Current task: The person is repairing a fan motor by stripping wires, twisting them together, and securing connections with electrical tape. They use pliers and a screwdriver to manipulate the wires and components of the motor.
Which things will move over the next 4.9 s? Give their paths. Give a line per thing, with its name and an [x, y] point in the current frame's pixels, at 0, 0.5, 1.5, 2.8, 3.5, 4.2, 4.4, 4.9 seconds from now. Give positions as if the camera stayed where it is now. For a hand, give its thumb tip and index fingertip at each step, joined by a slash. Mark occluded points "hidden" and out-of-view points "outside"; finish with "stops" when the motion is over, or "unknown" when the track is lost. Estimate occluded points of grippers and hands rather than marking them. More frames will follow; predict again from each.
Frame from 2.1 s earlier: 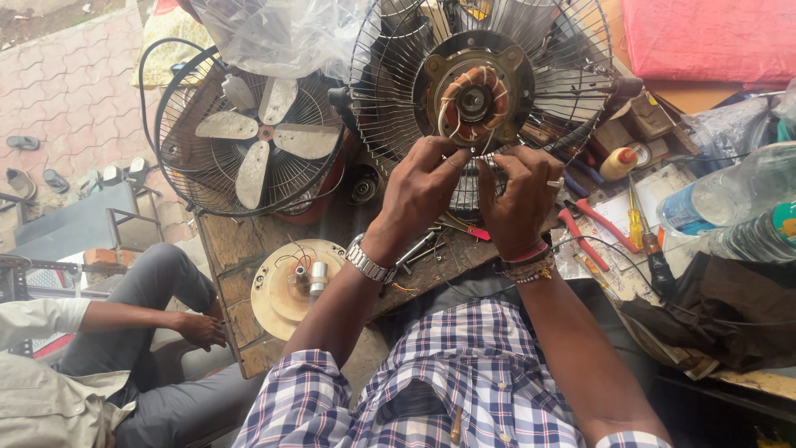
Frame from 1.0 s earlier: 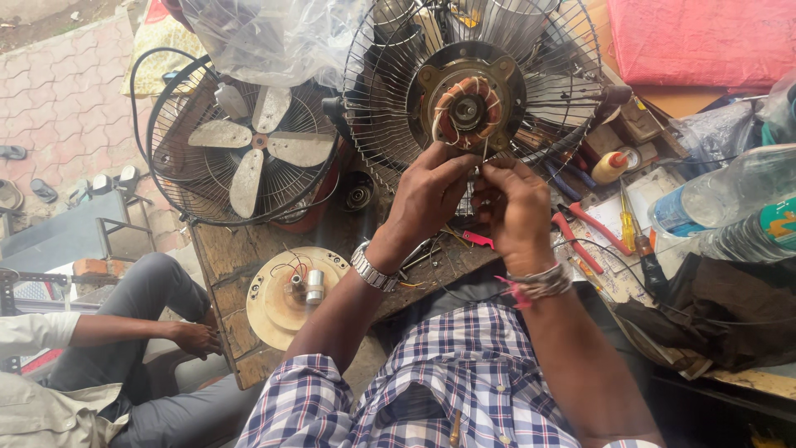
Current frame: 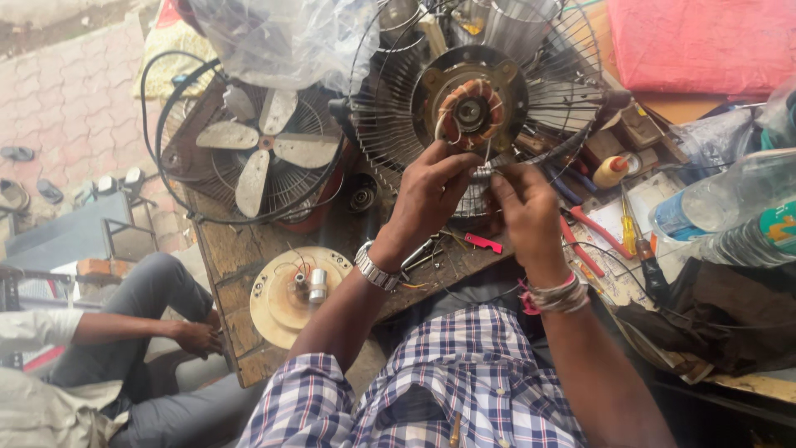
right hand: [495, 175]/[496, 171] [499, 165]/[496, 168] [485, 168]/[487, 175] [500, 169]/[496, 176] [495, 171]/[496, 174] [502, 161]/[491, 182] [513, 169]/[523, 154] [488, 167]/[481, 168]

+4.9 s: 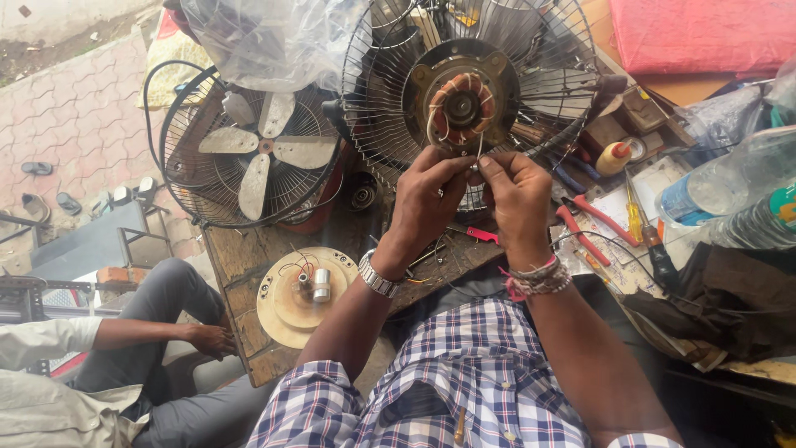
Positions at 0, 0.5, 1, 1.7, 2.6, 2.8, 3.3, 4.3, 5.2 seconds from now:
white insulating sleeve on red lead wire: [478, 158] [478, 158] [457, 161] [453, 183] [447, 164] [447, 161] [448, 162] [449, 161] [459, 160]
left hand: [466, 172]/[473, 156] [462, 174]/[473, 157] [436, 170]/[440, 160] [444, 198]/[445, 188] [452, 180]/[452, 171] [453, 177]/[452, 169] [454, 177]/[453, 167] [455, 173]/[455, 164] [459, 170]/[457, 161]
right hand: [484, 159]/[478, 160] [480, 165]/[476, 162] [477, 153]/[480, 161] [502, 156]/[483, 146] [487, 160]/[474, 150] [486, 157]/[475, 147] [492, 149]/[479, 144] [493, 149]/[477, 146] [499, 144]/[482, 140]

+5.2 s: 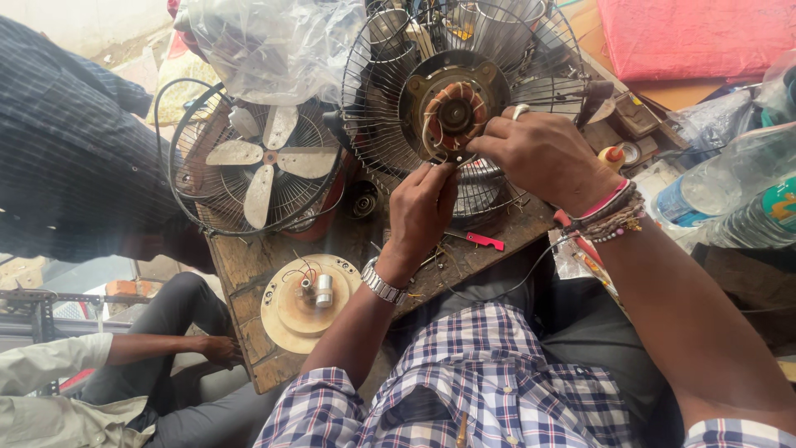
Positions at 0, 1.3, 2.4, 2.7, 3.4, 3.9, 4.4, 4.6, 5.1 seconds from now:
white insulating sleeve on red lead wire: [455, 164] [460, 188] [470, 178] [469, 179] [475, 176] [473, 178] [467, 187] [465, 189] [471, 184]
left hand: [455, 174]/[453, 165] [452, 209]/[447, 197] [467, 156]/[475, 163] [466, 154]/[474, 159] [459, 172]/[463, 170] [459, 226]/[457, 216] [458, 210]/[458, 211] [460, 206]/[459, 212] [465, 199]/[462, 196]
right hand: [493, 149]/[477, 145] [466, 188]/[464, 193] [459, 199]/[460, 200] [462, 199]/[463, 198] [469, 195]/[463, 192] [468, 195]/[464, 195] [473, 161]/[468, 171] [475, 183]/[466, 187] [483, 184]/[476, 182]

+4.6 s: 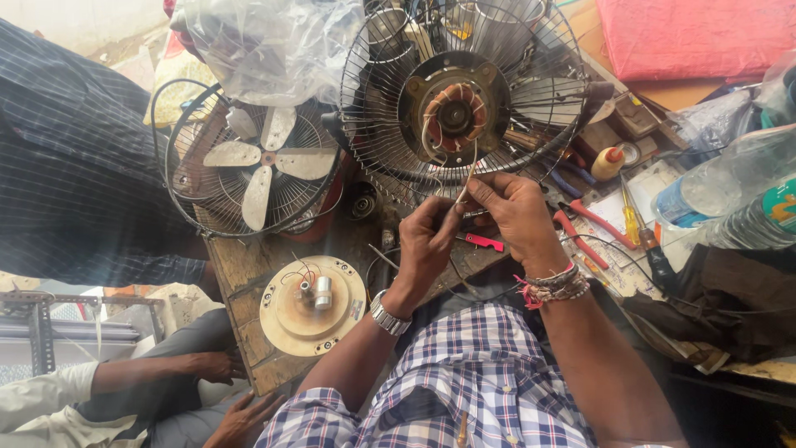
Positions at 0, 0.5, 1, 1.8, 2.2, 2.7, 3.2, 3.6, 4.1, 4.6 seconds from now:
white insulating sleeve on red lead wire: [464, 189] [470, 185] [482, 181] stops
white insulating sleeve: [424, 134] [424, 134] [424, 134] [424, 132] [427, 134] [429, 133] [428, 131] [427, 141] [472, 221] [490, 240]
thin black cable: hidden hidden [489, 209] [488, 209] [485, 208] [485, 209] [487, 210] [484, 211] [486, 209] [502, 283]
left hand: [459, 207]/[458, 213] [464, 200]/[462, 197] [439, 188]/[428, 174] [427, 146]/[423, 148] [437, 148]/[427, 153] [442, 148]/[430, 153] [437, 143]/[426, 151] [438, 159]/[431, 162] [470, 237]/[461, 231] [477, 247]/[476, 241]
right hand: [474, 184]/[465, 188] [482, 184]/[475, 182] [510, 206]/[507, 200] [509, 213]/[509, 206] [503, 219]/[504, 210] [500, 221]/[501, 213] [499, 223]/[503, 214] [499, 222]/[502, 213] [487, 234]/[486, 222] [506, 236]/[505, 225]

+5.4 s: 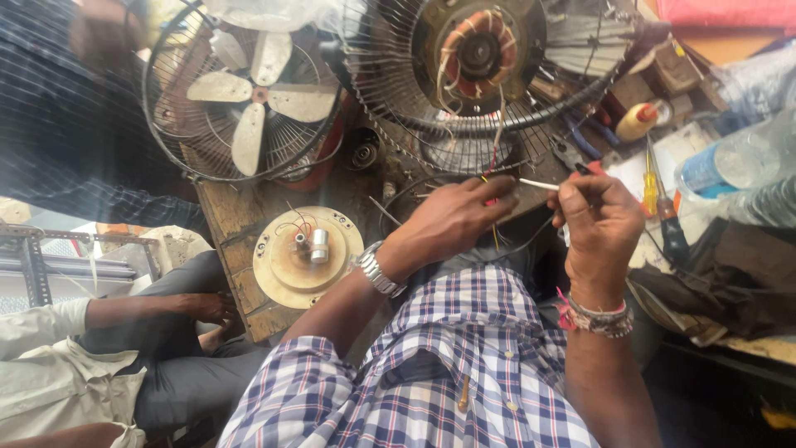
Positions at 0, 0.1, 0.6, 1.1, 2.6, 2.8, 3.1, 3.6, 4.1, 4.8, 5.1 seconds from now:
white insulating sleeve: [539, 184] [542, 176] [550, 169] [526, 173] [553, 150] [536, 145] [526, 151] [545, 134] [519, 147] [539, 167] [542, 159]
yellow wire: [495, 231] [497, 229] [529, 199] [478, 150] [511, 182] [508, 183] [509, 182] [504, 176] [500, 179] [497, 163] [496, 159]
left hand: [486, 220]/[510, 202] [494, 216]/[504, 207] [500, 205]/[508, 192] [470, 170]/[478, 166] [495, 193]/[496, 184] [494, 191]/[495, 181] [492, 192]/[494, 185] [487, 182]/[493, 174] [487, 186]/[482, 181] [480, 165]/[479, 165] [482, 162]/[480, 161]
right hand: [567, 184]/[571, 183] [567, 186]/[573, 183] [569, 182]/[565, 179] [546, 188]/[548, 178] [553, 181]/[548, 172] [515, 194]/[529, 166] [521, 179]/[531, 172] [514, 195]/[537, 160] [514, 179]/[521, 171] [559, 168]/[562, 158] [562, 164]/[568, 154]

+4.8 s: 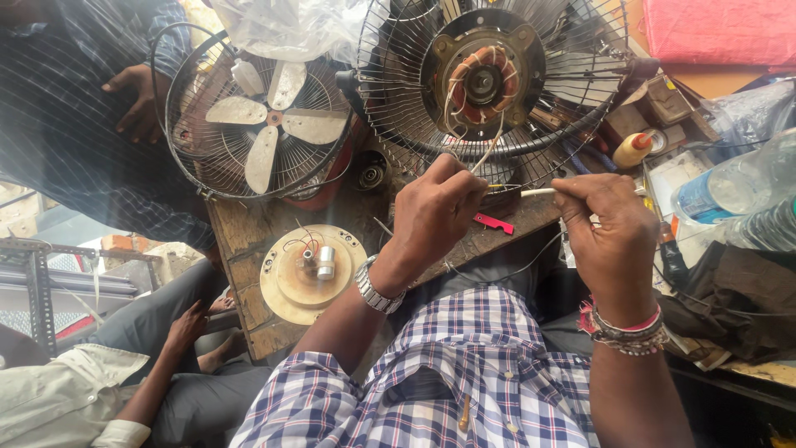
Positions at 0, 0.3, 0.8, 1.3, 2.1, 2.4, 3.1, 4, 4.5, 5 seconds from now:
white insulating sleeve: [539, 192] [541, 184] [540, 184] [539, 183] [540, 184] [540, 183] [537, 191] [556, 184] [526, 173] [519, 202]
yellow wire: [498, 187] [497, 183] [501, 185] [498, 182] [498, 183] [498, 183] [504, 188] [506, 191] [511, 195] [509, 202]
left hand: [482, 189]/[481, 188] [483, 186]/[482, 185] [486, 185]/[485, 186] [484, 185]/[482, 184] [485, 184]/[482, 185] [485, 186]/[482, 186] [489, 191]/[487, 189] [488, 195]/[491, 193] [504, 209]/[508, 195] [504, 203]/[504, 193]
right hand: [557, 193]/[560, 183] [560, 189]/[566, 180] [558, 191]/[563, 182] [558, 189]/[561, 180] [556, 192]/[561, 181] [557, 192]/[562, 180] [553, 197]/[561, 185] [567, 198]/[570, 187] [519, 199]/[526, 187] [524, 197]/[541, 204]

